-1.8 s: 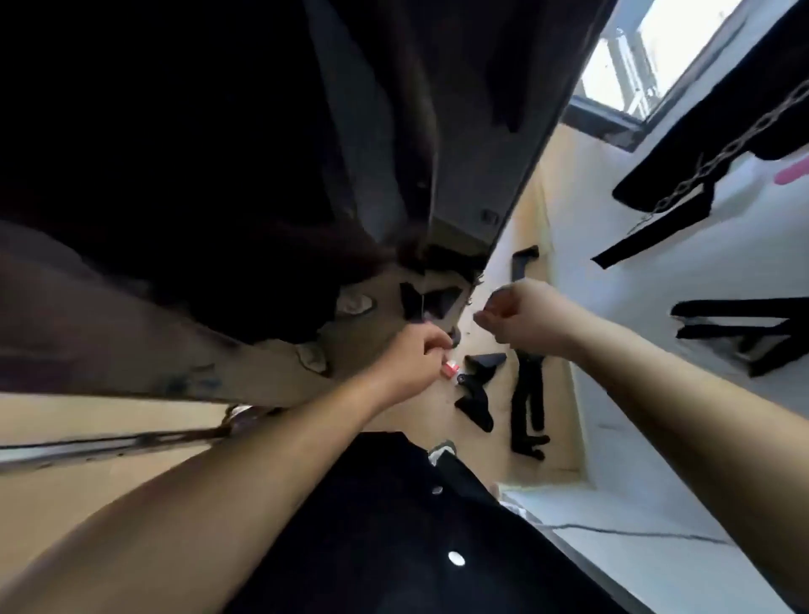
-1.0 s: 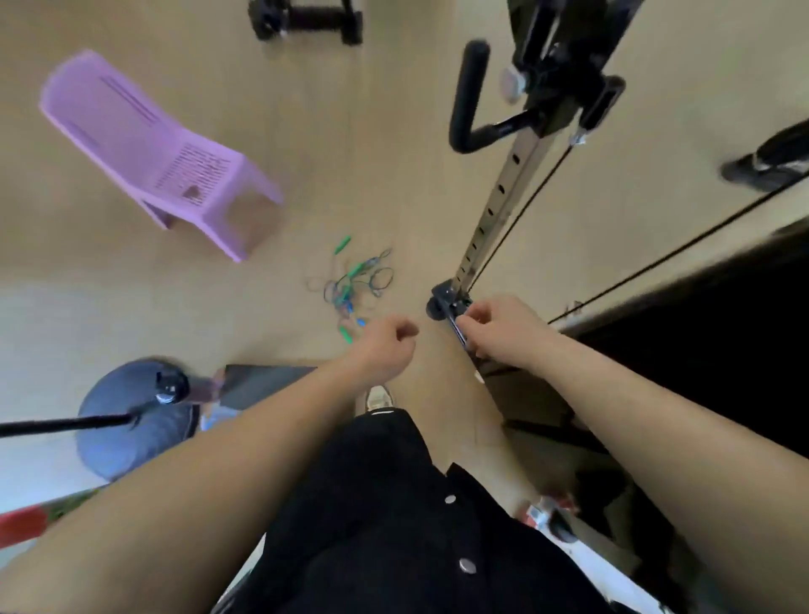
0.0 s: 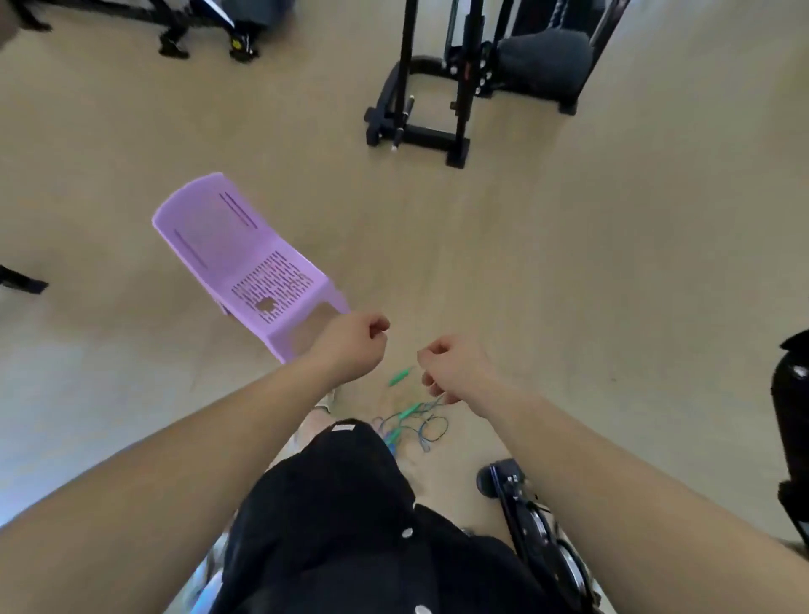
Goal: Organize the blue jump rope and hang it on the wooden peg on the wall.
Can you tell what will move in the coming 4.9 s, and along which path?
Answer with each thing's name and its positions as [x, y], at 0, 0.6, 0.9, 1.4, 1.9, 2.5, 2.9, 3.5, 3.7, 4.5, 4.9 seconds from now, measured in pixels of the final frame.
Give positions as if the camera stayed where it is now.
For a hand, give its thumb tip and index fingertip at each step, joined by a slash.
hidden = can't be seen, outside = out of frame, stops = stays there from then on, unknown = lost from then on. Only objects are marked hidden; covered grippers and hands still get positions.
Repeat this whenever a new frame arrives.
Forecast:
blue jump rope with green handles: [415, 423] [415, 423] [415, 423] [415, 423] [415, 423] [415, 423] [418, 413] [407, 405] [415, 401] [430, 405] [430, 415]
left hand: [377, 334]/[386, 329] [438, 303]/[448, 313] [430, 343]/[437, 353] [445, 341]/[445, 353] [420, 375]/[423, 384] [416, 397]/[419, 398] [421, 398]/[424, 400] [423, 405]/[426, 409] [432, 387]/[433, 403] [440, 404]/[432, 406] [468, 404]/[459, 412]
right hand: [423, 353]/[421, 359] [472, 330]/[462, 339] [467, 399]/[454, 402] [459, 404]/[450, 405] [425, 407]/[417, 406] [418, 415]/[410, 414] [414, 416]/[406, 414] [416, 406]/[424, 412] [423, 416]/[421, 414] [417, 443]/[419, 437] [427, 413]/[421, 404]

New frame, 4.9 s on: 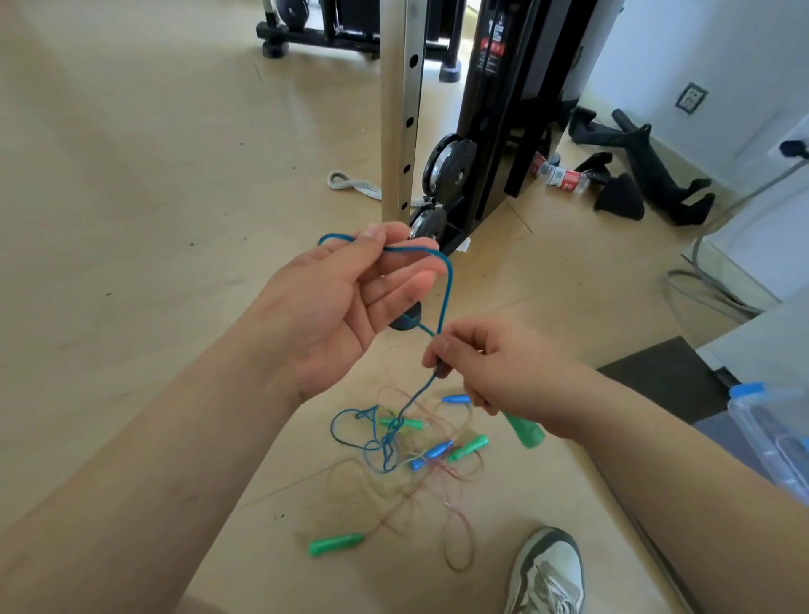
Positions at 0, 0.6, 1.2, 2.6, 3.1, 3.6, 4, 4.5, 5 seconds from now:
blue jump rope with green handles: [437, 339] [488, 293] [485, 316] [506, 329] [541, 323] [476, 337] [468, 354] [518, 354] [521, 339]
left hand: [376, 225]/[408, 237] [480, 314]/[491, 335] [390, 177]/[414, 203] [472, 245]/[481, 261] [512, 353]/[528, 361] [468, 280]/[471, 299] [473, 257]/[481, 268] [486, 383]/[513, 374] [493, 278]/[508, 289]
right hand: [440, 341]/[431, 368] [539, 246]/[510, 273] [487, 282]/[483, 316] [490, 363]/[478, 348] [546, 303]/[532, 313] [560, 319]/[557, 313] [493, 355]/[471, 350] [534, 285]/[513, 297] [520, 377]/[484, 351]

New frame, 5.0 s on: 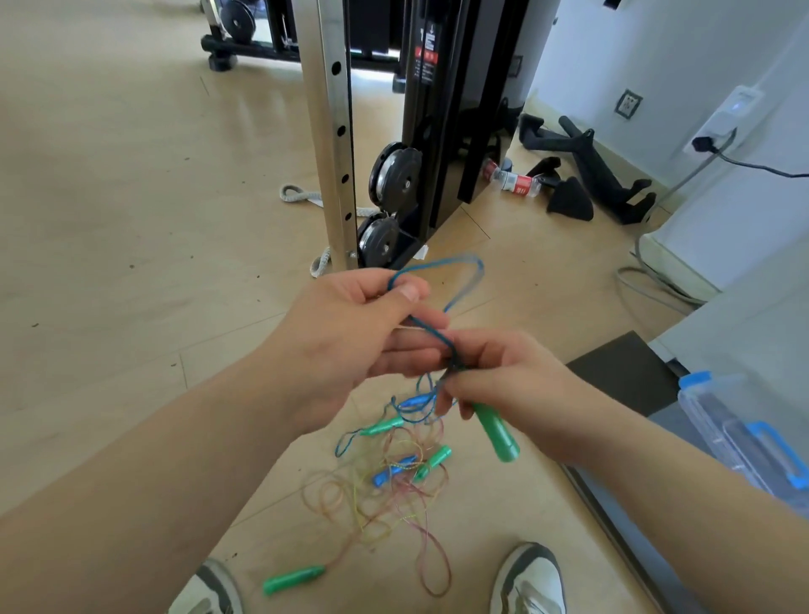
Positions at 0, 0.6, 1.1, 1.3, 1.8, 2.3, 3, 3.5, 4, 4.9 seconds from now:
blue jump rope with green handles: [445, 352] [436, 367] [436, 399] [434, 393] [441, 392] [434, 428] [423, 431] [407, 443] [424, 418] [381, 440]
left hand: [415, 288]/[432, 299] [399, 338]/[431, 367] [413, 358]/[425, 372] [411, 301]/[425, 309] [410, 433]/[451, 421] [391, 400]/[391, 413] [447, 359]/[447, 385] [426, 337]/[435, 318] [413, 397]/[387, 423] [388, 286]/[401, 307]
right hand: [454, 390]/[414, 366] [458, 304]/[435, 333] [447, 346]/[452, 378] [433, 363]/[413, 379] [452, 314]/[438, 331] [491, 344]/[470, 319] [460, 349]/[435, 356] [440, 342]/[409, 356] [489, 291]/[458, 297] [424, 339]/[404, 353]

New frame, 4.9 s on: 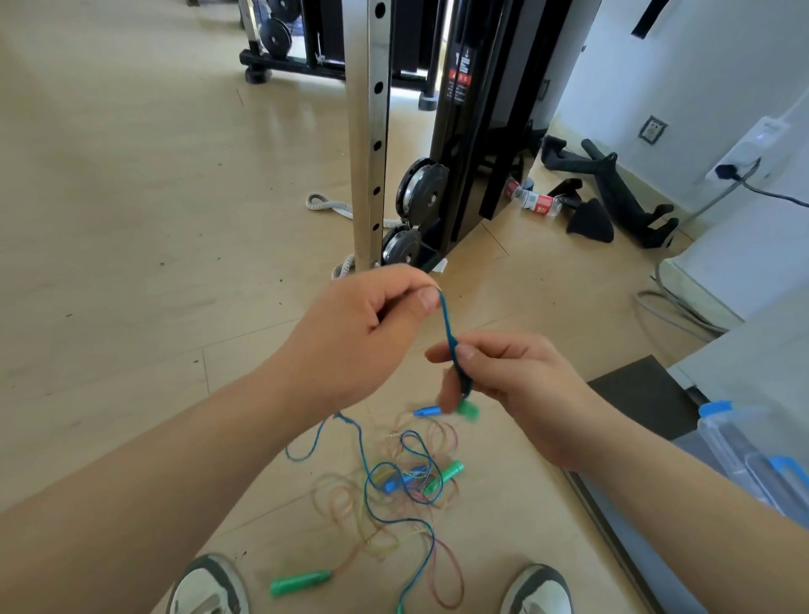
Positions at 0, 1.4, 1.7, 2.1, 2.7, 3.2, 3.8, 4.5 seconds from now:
blue jump rope with green handles: [411, 443] [480, 378] [473, 372] [482, 374] [481, 376] [482, 354] [480, 366] [477, 343]
left hand: [426, 295]/[437, 315] [457, 414]/[433, 438] [453, 323]/[457, 338] [421, 345]/[419, 368] [441, 307]/[441, 334] [445, 385]/[434, 412] [420, 285]/[430, 311] [477, 384]/[476, 409]
right hand: [454, 349]/[435, 361] [518, 285]/[497, 294] [480, 332]/[473, 356] [468, 318]/[452, 338] [471, 334]/[459, 360] [491, 298]/[472, 313] [465, 327]/[458, 360] [471, 332]/[461, 349]

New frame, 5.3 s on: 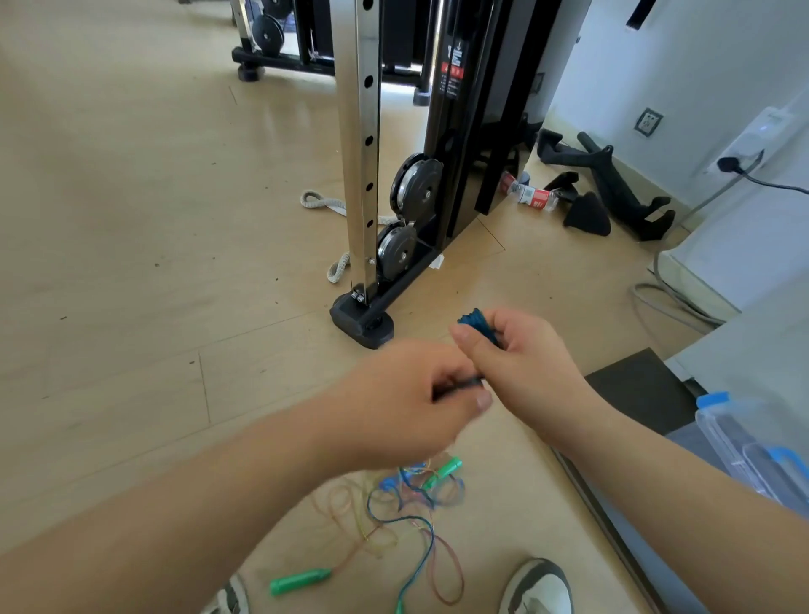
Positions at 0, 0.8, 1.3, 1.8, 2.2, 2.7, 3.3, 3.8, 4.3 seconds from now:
blue jump rope with green handles: [478, 332] [569, 341] [504, 349] [464, 345] [480, 344] [480, 347] [479, 345] [464, 327] [489, 320]
left hand: [479, 395]/[465, 412] [559, 458]/[560, 455] [454, 304]/[478, 321] [425, 319]/[434, 341] [438, 299]/[448, 351] [431, 336]/[446, 358] [432, 357]/[452, 379] [463, 334]/[461, 347] [407, 349]/[412, 376]
right hand: [459, 325]/[463, 349] [568, 283]/[550, 304] [493, 304]/[468, 333] [456, 324]/[440, 330] [469, 326]/[458, 333] [469, 337]/[454, 336] [475, 298]/[456, 318] [470, 328]/[451, 353] [498, 283]/[474, 288]

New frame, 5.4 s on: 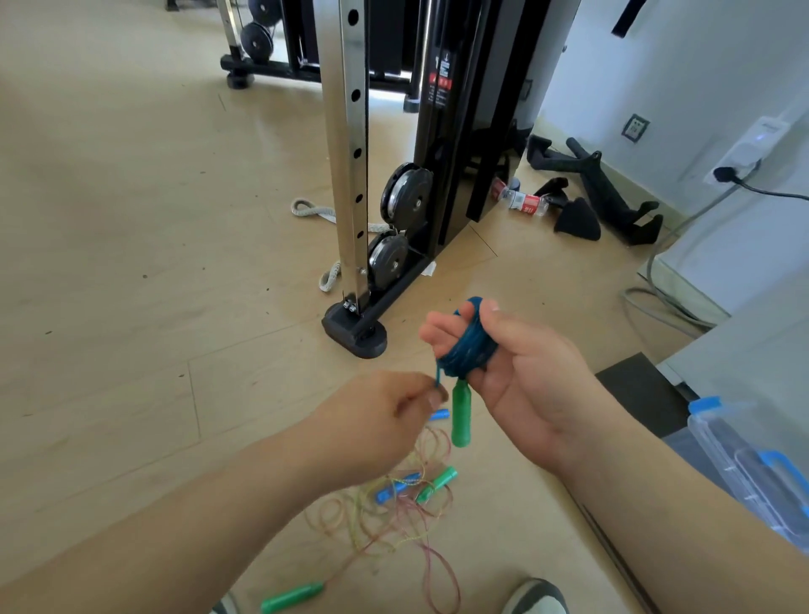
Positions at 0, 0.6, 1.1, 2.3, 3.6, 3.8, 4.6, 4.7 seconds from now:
blue jump rope with green handles: [468, 347] [436, 385] [464, 359] [467, 369] [451, 381] [473, 358] [438, 384] [438, 386]
left hand: [441, 388]/[435, 420] [415, 326]/[412, 334] [415, 376]/[455, 378] [443, 383]/[470, 335] [429, 364]/[453, 332] [391, 391]/[401, 399] [356, 317]/[372, 320] [362, 315]/[379, 317]
right hand: [486, 303]/[459, 315] [429, 345]/[406, 382] [476, 308]/[464, 340] [466, 329]/[477, 369] [462, 355]/[453, 368] [493, 330]/[483, 344] [456, 356]/[442, 376] [454, 358]/[441, 377]

